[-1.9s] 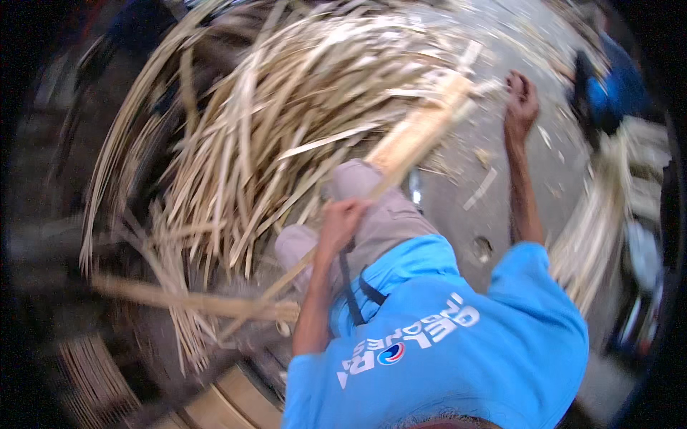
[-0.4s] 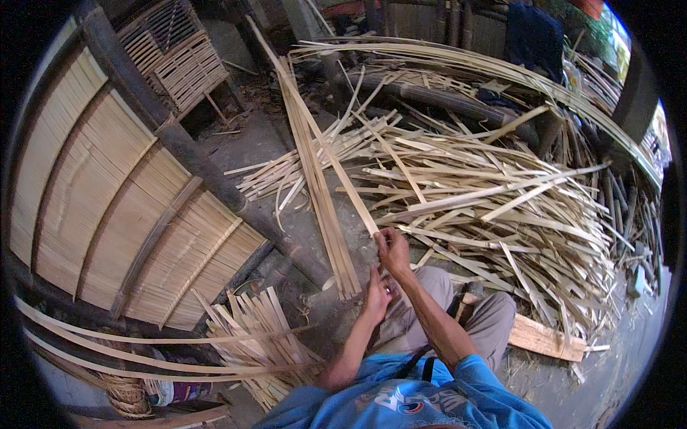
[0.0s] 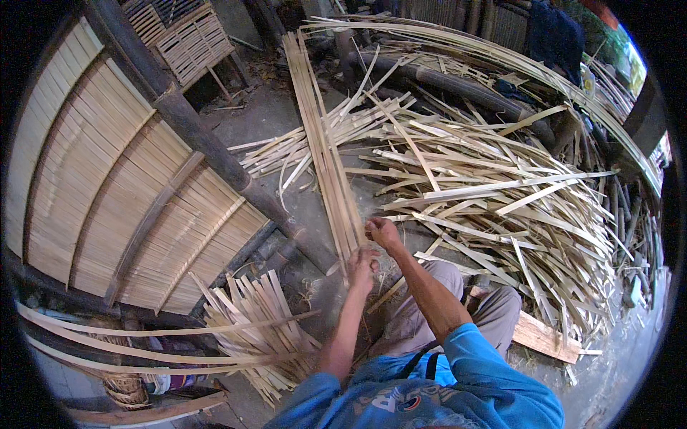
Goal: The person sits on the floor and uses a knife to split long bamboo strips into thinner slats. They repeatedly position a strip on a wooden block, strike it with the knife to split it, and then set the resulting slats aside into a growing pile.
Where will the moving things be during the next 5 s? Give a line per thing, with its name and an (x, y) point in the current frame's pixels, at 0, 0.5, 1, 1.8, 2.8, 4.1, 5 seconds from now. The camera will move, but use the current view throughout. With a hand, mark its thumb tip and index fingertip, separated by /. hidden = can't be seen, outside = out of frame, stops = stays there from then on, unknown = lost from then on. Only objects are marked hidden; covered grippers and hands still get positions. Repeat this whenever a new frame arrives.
long thin bamboo strip: (332, 148) (340, 195) (345, 205) (353, 209) (324, 185) hidden hidden
long thin bamboo strip: (163, 334) (163, 334) (163, 334) (163, 334) (134, 344) (568, 170) (552, 319)
left hand: (364, 248)/(367, 250) (352, 251)/(360, 252) (352, 247)/(354, 249) (317, 246)/(320, 248) (139, 334)/(137, 331) (484, 278)/(488, 228) (442, 283)/(431, 283)
right hand: (366, 224)/(366, 227) (407, 259)/(403, 264) (371, 271)/(371, 278) (372, 274)/(375, 281) (350, 270)/(355, 277) (480, 275)/(471, 267) (549, 316)/(545, 310)

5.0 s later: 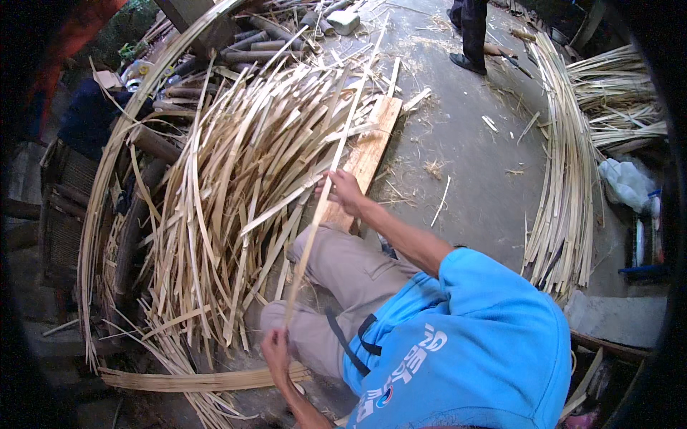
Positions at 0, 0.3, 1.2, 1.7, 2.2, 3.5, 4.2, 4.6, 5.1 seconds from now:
large knife with black handle: (388, 249) (362, 215) (410, 207) (365, 209) (383, 213) (364, 217) (383, 194) (377, 187) (357, 218)
long thin bamboo strip: (332, 172) (309, 180) (351, 213) (348, 207) (351, 217) (354, 224) (354, 232) (353, 227) (347, 232)
left hand: (282, 327)/(283, 334) (269, 269)/(270, 278) (313, 296)/(314, 309) (312, 280)/(312, 291) (322, 292)/(325, 304) (310, 335)/(313, 347) (312, 343)/(312, 356) (296, 383)/(298, 395) (301, 391)/(301, 401)
right hand: (330, 172)/(324, 177) (370, 214)/(377, 205) (410, 221)/(414, 216) (364, 192)/(369, 197) (382, 202)/(388, 208) (383, 227)/(396, 225) (389, 205)/(398, 206) (386, 197)/(397, 200) (377, 220)/(389, 222)

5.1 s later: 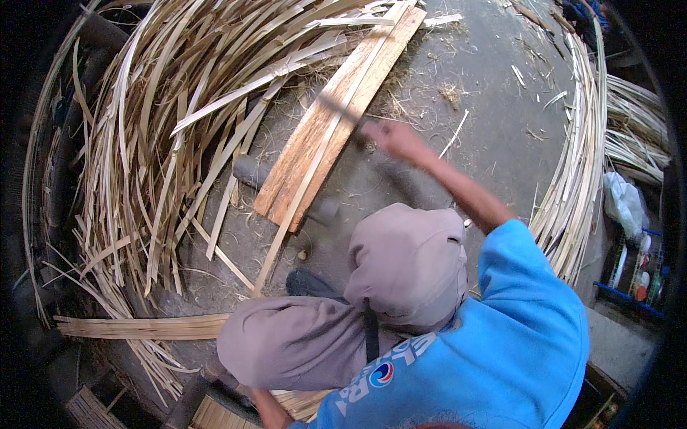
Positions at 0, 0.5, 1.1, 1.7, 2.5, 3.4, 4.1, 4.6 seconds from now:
large knife with black handle: (350, 116) (350, 155) (394, 66) (319, 222) (412, 76) (348, 173) (339, 146) (352, 137)
long thin bamboo strip: (323, 145) (330, 130) (317, 148) (329, 135) (331, 153) (319, 150) stops
left hand: (242, 353)/(242, 365) (272, 303)/(268, 310) (262, 343)/(260, 341) (268, 249)/(271, 271) (242, 306)/(249, 313) (232, 211)/(224, 203) (382, 100)/(359, 68) (374, 94)/(361, 64)
right hand: (370, 133)/(384, 141) (372, 152)/(388, 147) (401, 78)/(417, 94) (343, 217)/(355, 205) (408, 100)/(420, 113) (364, 181)/(372, 183) (369, 176)/(369, 183) (366, 184)/(364, 186)

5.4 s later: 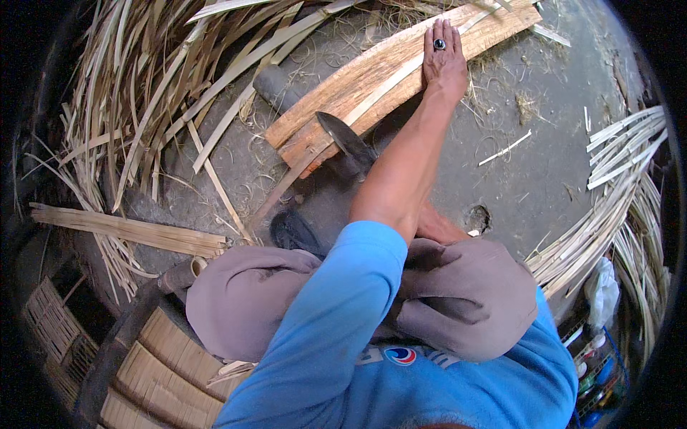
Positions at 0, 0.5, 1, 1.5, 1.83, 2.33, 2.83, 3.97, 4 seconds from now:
large knife with black handle: (349, 142) (342, 144) (350, 160) (372, 93) (380, 93) (347, 127) (400, 88) (328, 132) (355, 112)
long thin bamboo strip: (376, 95) (376, 91) (383, 91) (356, 100) (362, 97) (372, 94) (376, 104) (368, 86) (381, 85)
left hand: (456, 57)/(453, 25) (456, 57)/(452, 25) (468, 67)/(461, 28) (452, 84)/(430, 28) (429, 68)/(438, 29) (432, 66)/(440, 30) (449, 75)/(462, 39) (422, 70)/(428, 31) (425, 71)/(431, 32)
right hand: (390, 156)/(389, 154) (384, 149)/(384, 151) (381, 164)/(381, 168) (391, 147)/(388, 159) (387, 151)/(386, 151) (371, 157)/(376, 153) (378, 163)/(379, 153) (369, 165)/(374, 151) (371, 162)/(377, 149)

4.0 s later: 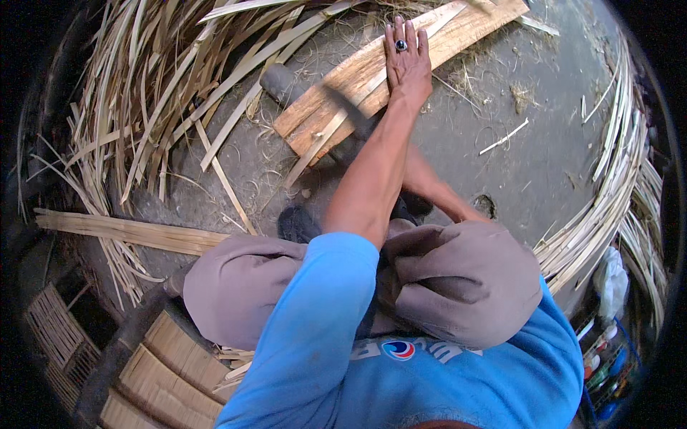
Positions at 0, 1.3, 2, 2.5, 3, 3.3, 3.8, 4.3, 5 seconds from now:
large knife with black handle: (350, 112) (374, 84) (314, 158) (346, 124) (351, 117) (321, 150) (448, 85) (343, 151) (461, 60)
left hand: (412, 67)/(412, 28) (425, 62)/(418, 21) (425, 66)/(417, 21) (422, 65)/(415, 21) (425, 66)/(416, 22) (434, 69)/(422, 22) (293, 94)/(276, 107) (309, 171)/(309, 188) (293, 193)/(296, 215)
right hand: (371, 157)/(375, 145) (371, 170)/(370, 170) (356, 177)/(358, 153) (372, 180)/(371, 181) (362, 201)/(358, 188) (366, 204)/(360, 186) (442, 119)/(450, 108) (378, 156)/(397, 153) (441, 85)/(448, 101)

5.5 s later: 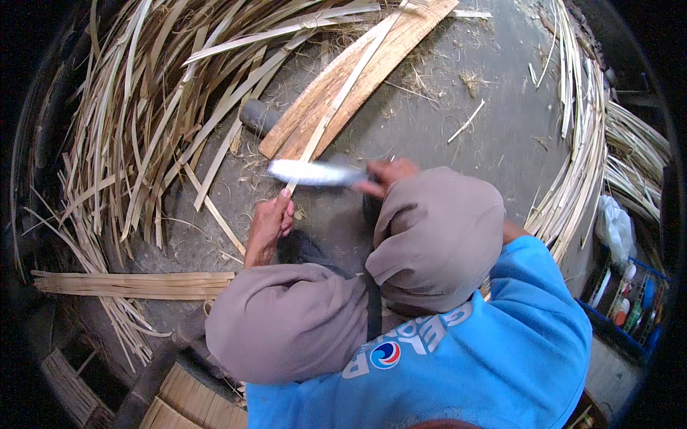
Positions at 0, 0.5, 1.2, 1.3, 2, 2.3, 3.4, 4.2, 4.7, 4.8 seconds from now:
large knife with black handle: (327, 175) (334, 168) (373, 84) (382, 88) (359, 101) (339, 127) (346, 115) (429, 48) (342, 149) (327, 176)
long thin bamboo strip: (348, 86) (351, 81) (333, 95) (338, 97) (340, 97) (325, 111) (331, 93) (333, 112) (326, 97) (326, 97)
left hand: (285, 187)/(289, 212) (290, 185)/(295, 209) (287, 208)/(277, 188) (294, 204)/(282, 187) (279, 205)/(286, 222) (265, 229)/(270, 245) (285, 212)/(287, 222) (267, 242)/(275, 254) (277, 92)/(262, 102) (318, 71)/(300, 84)
right hand: (361, 165)/(378, 165) (371, 158)/(386, 156) (390, 103)/(408, 109) (389, 107)/(407, 114) (385, 121)/(384, 133) (381, 128)/(394, 130) (364, 149)/(381, 145) (422, 70)/(434, 86) (367, 175)/(369, 181) (354, 199)/(355, 202)

